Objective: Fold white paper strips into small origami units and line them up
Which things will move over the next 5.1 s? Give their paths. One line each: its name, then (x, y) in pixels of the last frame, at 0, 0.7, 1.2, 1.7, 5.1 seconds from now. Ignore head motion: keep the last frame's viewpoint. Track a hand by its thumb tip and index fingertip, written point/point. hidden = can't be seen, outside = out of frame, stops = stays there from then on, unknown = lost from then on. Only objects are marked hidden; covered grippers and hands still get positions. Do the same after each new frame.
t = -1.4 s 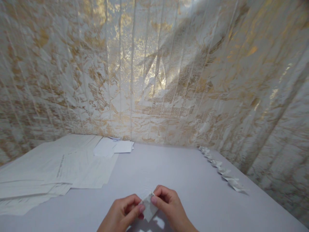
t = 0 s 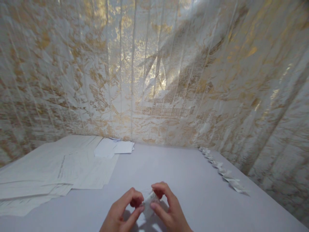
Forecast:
small white folded origami paper: (150, 206) (148, 209) (149, 211) (149, 207) (145, 214)
left hand: (144, 205)/(141, 211) (143, 207)/(143, 211) (146, 214)/(143, 217) (145, 209)/(138, 216) (139, 202)/(138, 212)
right hand: (152, 203)/(150, 195) (150, 207)/(145, 197) (150, 210)/(148, 213) (150, 207)/(149, 211) (142, 228)/(145, 203)

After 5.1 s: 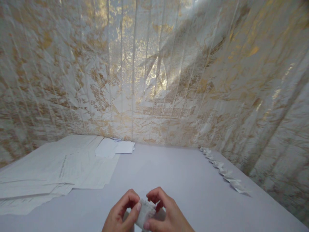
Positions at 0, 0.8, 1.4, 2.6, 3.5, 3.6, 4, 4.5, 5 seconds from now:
small white folded origami paper: (146, 213) (146, 213) (149, 211) (149, 210) (151, 203) (152, 208) (153, 203) stops
left hand: (140, 201)/(139, 212) (131, 218)/(142, 210) (142, 205)/(143, 210) (142, 201)/(152, 189) (145, 212)/(150, 203) (145, 219)/(150, 210) (147, 206)/(146, 209) (149, 206)/(146, 209) (143, 207)/(148, 203)
right hand: (142, 228)/(145, 203) (150, 206)/(150, 210) (158, 209)/(156, 210) (156, 203)/(153, 196) (160, 201)/(155, 206) (158, 201)/(156, 206) (157, 203)/(161, 207) (158, 202)/(159, 204) (161, 204)/(156, 199)

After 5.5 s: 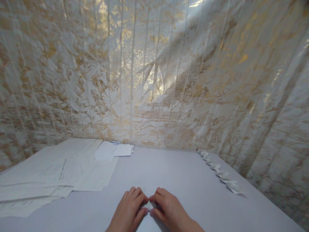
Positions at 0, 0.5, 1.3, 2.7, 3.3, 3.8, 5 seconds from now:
small white folded origami paper: (149, 206) (148, 199) (149, 199) (148, 202) (149, 198) (149, 197) (148, 203)
left hand: (147, 209)/(148, 208) (148, 201)/(150, 193) (152, 198)/(150, 193) (146, 210)/(149, 196) (148, 203)/(149, 195) (147, 200)/(148, 199) (148, 200)/(143, 197)
right hand: (155, 212)/(148, 206) (152, 207)/(147, 202) (151, 197)/(148, 195) (152, 196)/(151, 195) (150, 206)/(149, 200) (150, 201)/(150, 197) (150, 202)/(149, 194)

